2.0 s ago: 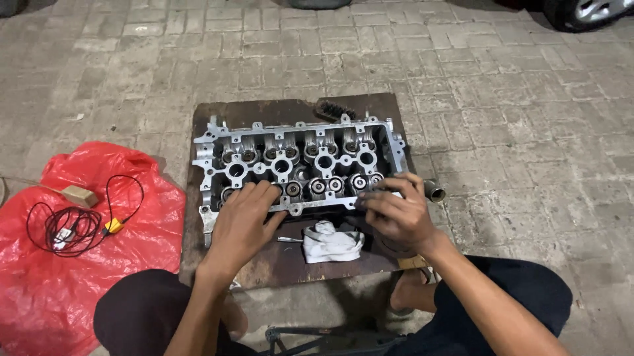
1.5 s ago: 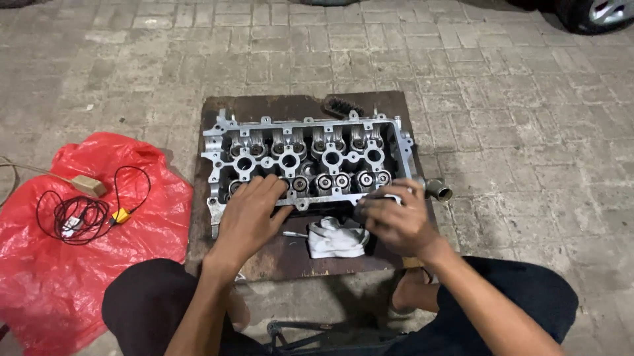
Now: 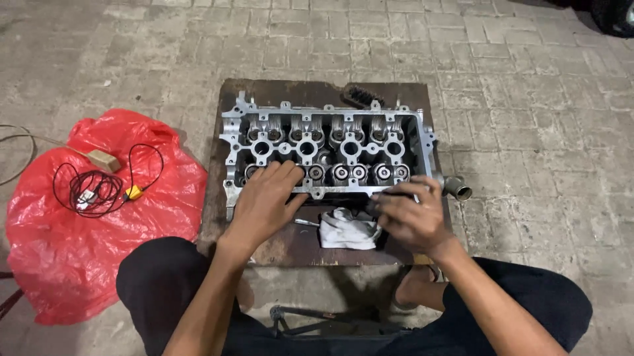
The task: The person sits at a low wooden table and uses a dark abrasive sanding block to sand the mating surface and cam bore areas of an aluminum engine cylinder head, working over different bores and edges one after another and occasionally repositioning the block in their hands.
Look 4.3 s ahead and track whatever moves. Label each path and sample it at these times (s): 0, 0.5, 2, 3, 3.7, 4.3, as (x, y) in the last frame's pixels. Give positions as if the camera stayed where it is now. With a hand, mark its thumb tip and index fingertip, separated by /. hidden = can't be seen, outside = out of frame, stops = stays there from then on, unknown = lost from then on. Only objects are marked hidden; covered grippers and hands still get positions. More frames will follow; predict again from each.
dark abrasive sanding block: (374, 205) (374, 204) (387, 198) (437, 161) (406, 173) (402, 174)
right hand: (375, 214)/(377, 209) (377, 211)/(378, 208) (383, 208)/(385, 204) (433, 170)/(441, 152) (408, 174)/(407, 163) (398, 180)/(394, 171)

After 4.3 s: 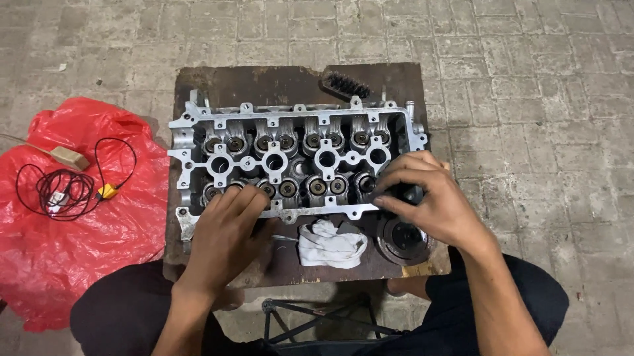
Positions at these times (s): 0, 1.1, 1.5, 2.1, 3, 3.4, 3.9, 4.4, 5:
dark abrasive sanding block: (384, 197) (378, 200) (373, 202) (368, 205) (367, 213) (367, 217) (369, 206) (366, 212) (365, 216)
right hand: (380, 203)/(375, 193) (375, 208)/(374, 192) (372, 210)/(373, 202) (369, 209)/(373, 206) (368, 218)/(378, 220) (365, 223)/(375, 226) (370, 206)/(381, 213) (367, 220)/(379, 221) (368, 222)/(381, 224)

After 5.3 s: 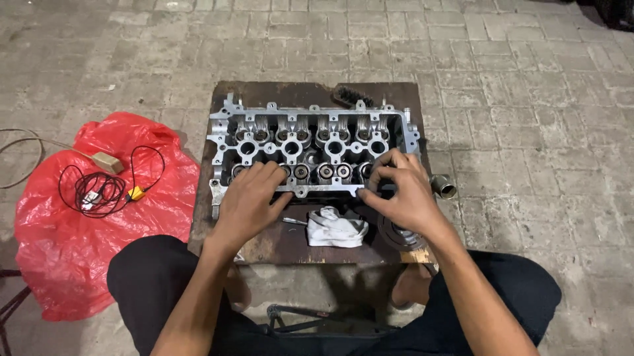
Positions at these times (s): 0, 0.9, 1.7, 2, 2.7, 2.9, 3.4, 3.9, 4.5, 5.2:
dark abrasive sanding block: (365, 188) (365, 187) (368, 185) (364, 187) (368, 183) (364, 188) (369, 179) (399, 154) (368, 184) (369, 181)
right hand: (366, 191)/(377, 194) (367, 193)/(377, 192) (369, 190)/(379, 191) (365, 192)/(377, 193) (367, 187)/(379, 191) (365, 193)/(375, 195) (369, 179)/(377, 185) (394, 152)/(397, 154) (367, 189)/(366, 184) (362, 189)/(365, 183)

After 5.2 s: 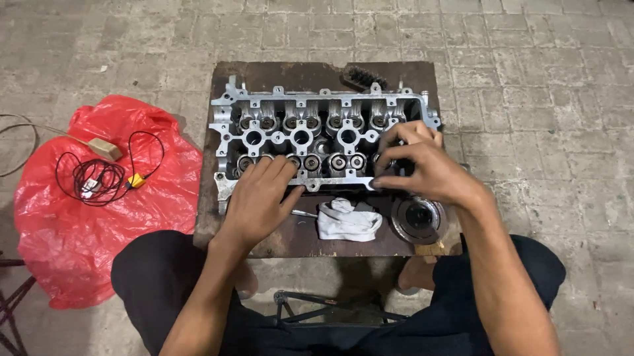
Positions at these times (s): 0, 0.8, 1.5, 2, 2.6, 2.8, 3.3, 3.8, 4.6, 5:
dark abrasive sanding block: (384, 176) (399, 158) (351, 210) (340, 199) stops
left hand: (301, 188)/(294, 176) (300, 190)/(292, 177) (349, 213)/(345, 199) (327, 193)/(326, 189) (336, 208)/(333, 205) (337, 205)/(330, 206) (335, 205)/(335, 204) (324, 196)/(331, 199) (328, 195)/(336, 198) (342, 211)/(336, 193)
right hand: (376, 185)/(379, 178) (397, 148)/(392, 141) (344, 198)/(338, 188) (350, 206)/(344, 197) (346, 207)/(345, 194) (343, 206)/(344, 194) (346, 204)/(333, 179) (359, 203)/(349, 167) (345, 208)/(343, 198) (346, 202)/(347, 203)

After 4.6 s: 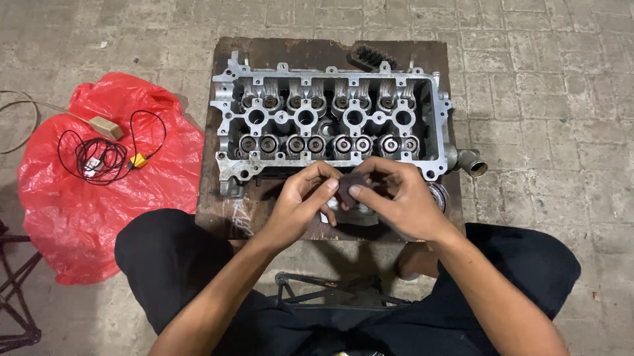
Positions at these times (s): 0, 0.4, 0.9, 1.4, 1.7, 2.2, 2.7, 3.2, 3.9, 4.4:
dark abrasive sanding block: (352, 187) (350, 183) (352, 187) (348, 180) (348, 179) (356, 171) (403, 168) (392, 163) (385, 170) (378, 170)
left hand: (336, 179)/(343, 183) (349, 196)/(344, 177) (337, 185)/(340, 181) (339, 183)/(340, 170) (337, 181)/(335, 166) (344, 185)/(330, 173) (288, 150)/(289, 142) (284, 140)/(287, 135) stops
right hand: (353, 192)/(351, 183) (354, 187)/(354, 188) (363, 178)/(356, 174) (355, 183)/(361, 159) (355, 181)/(363, 161) (364, 171)/(364, 158) (415, 168)/(407, 162) (396, 170)/(393, 161) (387, 174)/(381, 159) (381, 174)/(377, 165)

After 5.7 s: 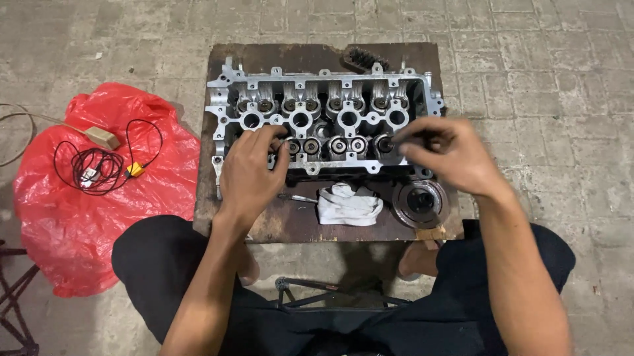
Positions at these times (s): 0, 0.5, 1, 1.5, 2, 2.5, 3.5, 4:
dark abrasive sanding block: (399, 148) (383, 160) (385, 161) (382, 161) (381, 158) (382, 161) (377, 164) (382, 160)
right hand: (405, 153)/(400, 141) (384, 168)/(381, 156) (381, 164)/(383, 157) (380, 166)/(383, 161) (379, 158)/(389, 164) (380, 162)/(392, 166) (380, 168)/(392, 169) (382, 162)/(395, 165)

